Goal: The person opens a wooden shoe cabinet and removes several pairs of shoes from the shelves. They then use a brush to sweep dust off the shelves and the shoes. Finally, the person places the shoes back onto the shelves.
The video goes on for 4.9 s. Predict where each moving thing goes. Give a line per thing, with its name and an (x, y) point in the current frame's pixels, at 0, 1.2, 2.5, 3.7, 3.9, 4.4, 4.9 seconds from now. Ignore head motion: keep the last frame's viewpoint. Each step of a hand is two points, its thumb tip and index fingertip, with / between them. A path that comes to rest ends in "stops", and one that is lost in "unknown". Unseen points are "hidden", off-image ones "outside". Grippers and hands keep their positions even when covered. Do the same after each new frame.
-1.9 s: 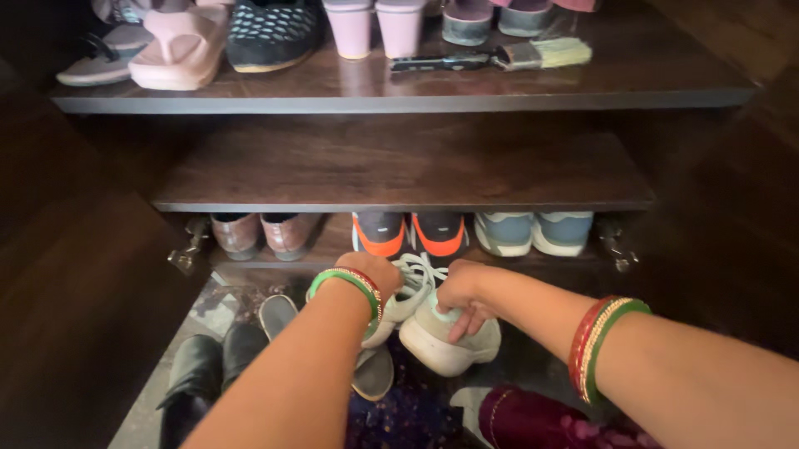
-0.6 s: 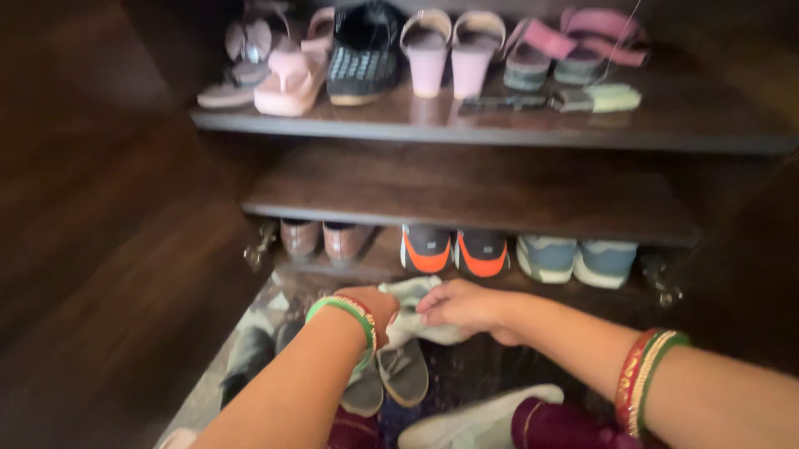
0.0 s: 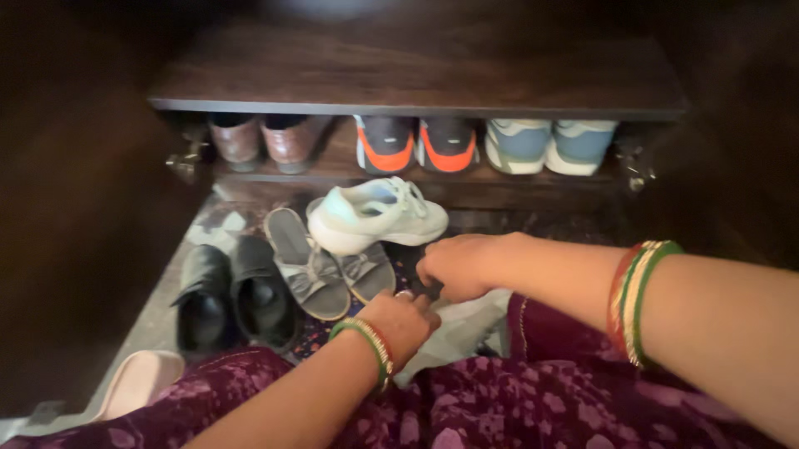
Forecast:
white and mint sneaker: (456, 334) (453, 274) (444, 272) (444, 272) (444, 272) (444, 272) (458, 277)
left hand: (405, 344)/(420, 329) (381, 288)/(396, 261) (249, 382)/(249, 382) (350, 321)/(344, 313) (347, 322)/(339, 313) (385, 314)/(380, 308) (436, 313)/(433, 306)
right hand: (455, 300)/(433, 287) (468, 261)/(462, 240) (333, 344)/(320, 339) (377, 320)/(369, 319) (391, 302)/(382, 299) (463, 311)/(457, 287) (468, 284)/(470, 265)

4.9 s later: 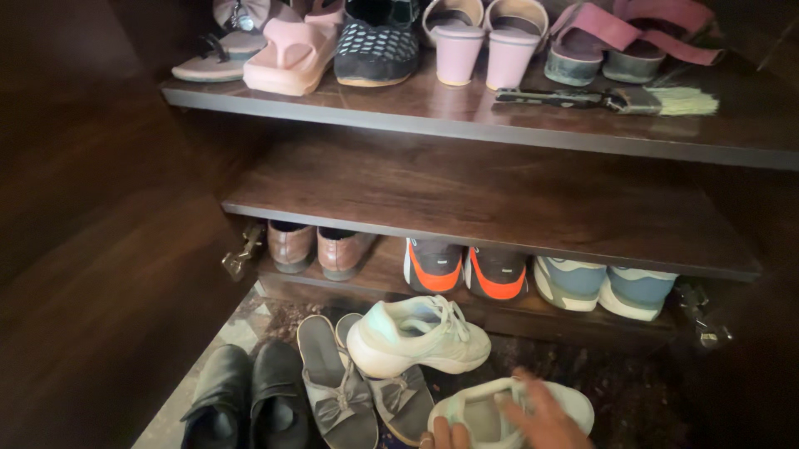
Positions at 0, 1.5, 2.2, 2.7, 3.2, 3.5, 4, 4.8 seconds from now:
white and mint sneaker: (418, 337) (526, 385) hidden hidden hidden hidden hidden hidden
white and mint sneaker: (509, 415) (570, 432) hidden hidden hidden hidden hidden hidden
black-handled paintbrush: (612, 101) (612, 101) (612, 101) (612, 101) (612, 101) (611, 151) (628, 145) outside
left hand: (468, 443)/(463, 433) (514, 425)/(509, 420) (397, 194)/(409, 182) (479, 156)/(483, 143) (429, 190)/(428, 180) (417, 178)/(412, 164) (612, 183)/(605, 152) outside/(793, 55)
right hand: (515, 421)/(515, 395) (580, 435)/(573, 416) (656, 201)/(671, 148) (653, 149)/(665, 121) (586, 155)/(607, 88) (575, 161)/(582, 125) (659, 155)/(642, 120) outside

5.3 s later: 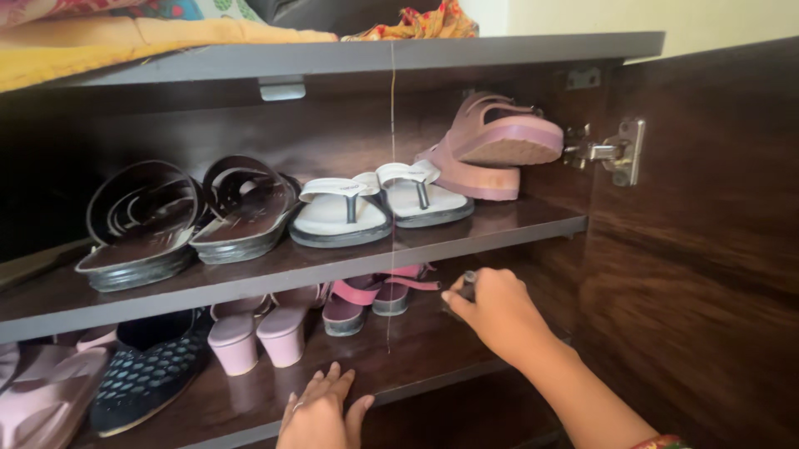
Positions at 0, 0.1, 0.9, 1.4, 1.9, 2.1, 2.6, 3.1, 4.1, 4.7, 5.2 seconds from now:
black-handled paintbrush: (464, 292) (440, 300) (372, 316) (275, 358) (438, 322) (404, 325) (406, 319) (534, 312) (524, 290) (473, 295) (403, 337)
left hand: (366, 404)/(346, 368) (365, 404)/(345, 368) (282, 427)/(263, 404) (230, 414)/(221, 415) (287, 413)/(278, 394) (275, 434)/(268, 403) (269, 419)/(270, 370) (353, 432)/(345, 369) (342, 413)/(332, 376) (336, 419)/(334, 383) (322, 448)/(323, 385)
right hand: (444, 300)/(454, 302) (421, 304)/(436, 304) (342, 329)/(356, 325) (251, 345)/(252, 352) (398, 318)/(423, 317) (372, 340)/(400, 344) (394, 295)/(399, 308) (523, 313)/(524, 307) (521, 298)/(518, 288) (464, 305)/(466, 294) (384, 349)/(382, 342)

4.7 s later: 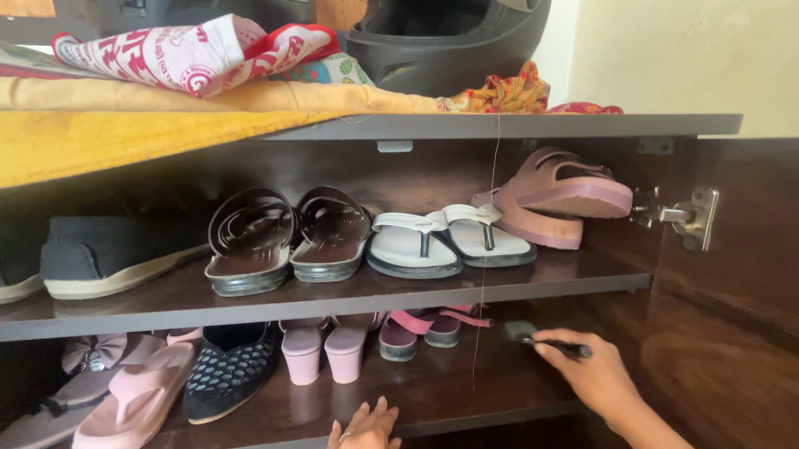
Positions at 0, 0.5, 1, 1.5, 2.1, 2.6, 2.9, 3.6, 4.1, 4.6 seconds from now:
black-handled paintbrush: (542, 340) (482, 377) (395, 423) (460, 367) (307, 415) (406, 353) (391, 380) (307, 359) (295, 393) (273, 394)
left hand: (394, 446)/(392, 409) outside/(391, 409) outside/(338, 444) outside/(245, 434) outside/(252, 436) outside/(242, 440) outside/(240, 438) outside/(205, 448) outside outside/(173, 446)
right hand: (539, 350)/(540, 340) (473, 384)/(469, 377) (392, 408)/(386, 413) (445, 367)/(450, 363) (295, 417)/(297, 417) (389, 328)/(399, 338) (368, 357)/(390, 368) (298, 359)/(299, 356) (282, 406)/(280, 396) (262, 410)/(262, 391)

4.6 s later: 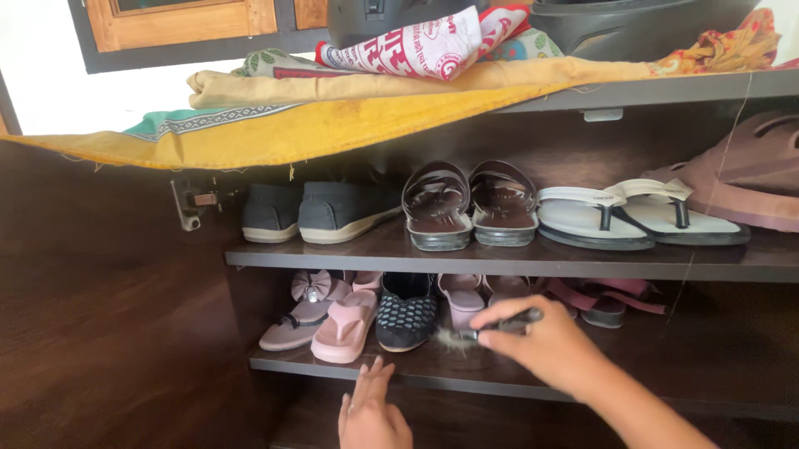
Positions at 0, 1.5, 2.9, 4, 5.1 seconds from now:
black-handled paintbrush: (484, 329) (528, 327) (609, 315) (480, 342) (429, 346)
left hand: (383, 410)/(384, 362) (412, 410)/(412, 352) (449, 412)/(441, 362) (399, 404)/(391, 357) (344, 402)/(336, 364)
right hand: (478, 340)/(473, 326) (524, 319)/(519, 324) (608, 295)/(611, 310) (492, 326)/(492, 332) (452, 320)/(450, 332)

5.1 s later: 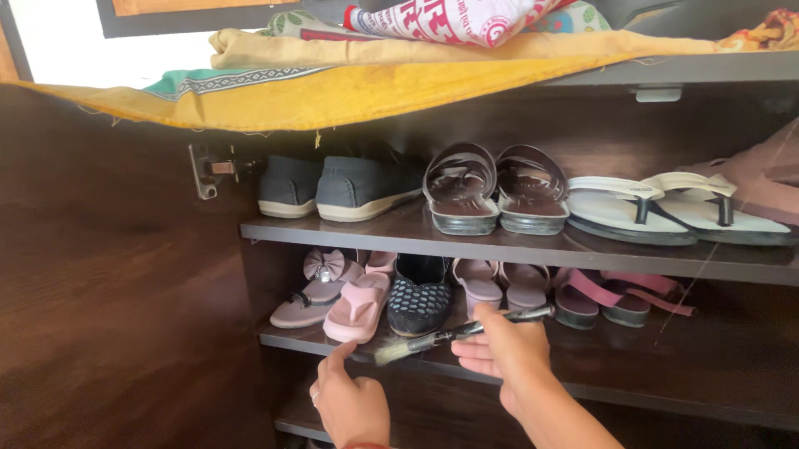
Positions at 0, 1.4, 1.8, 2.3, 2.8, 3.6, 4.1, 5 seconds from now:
black-handled paintbrush: (452, 334) (411, 323) (418, 305) (389, 326) (418, 316) (400, 329) (414, 302) (389, 331)
pink platform flip-flop: (358, 307) (358, 295) (358, 288) stops
left hand: (359, 386)/(352, 346) (339, 356)/(324, 311) (344, 338)/(334, 299) (338, 339)/(330, 296) (340, 328)/(332, 297) (340, 307)/(324, 294) (331, 306)/(325, 295) (320, 300)/(332, 295)
right hand: (478, 309)/(474, 321) (424, 309)/(418, 313) (433, 292)/(430, 297) (391, 328)/(391, 321) (425, 307)/(416, 315) (404, 324)/(402, 328) (420, 290)/(415, 303) (386, 339)/(389, 317)

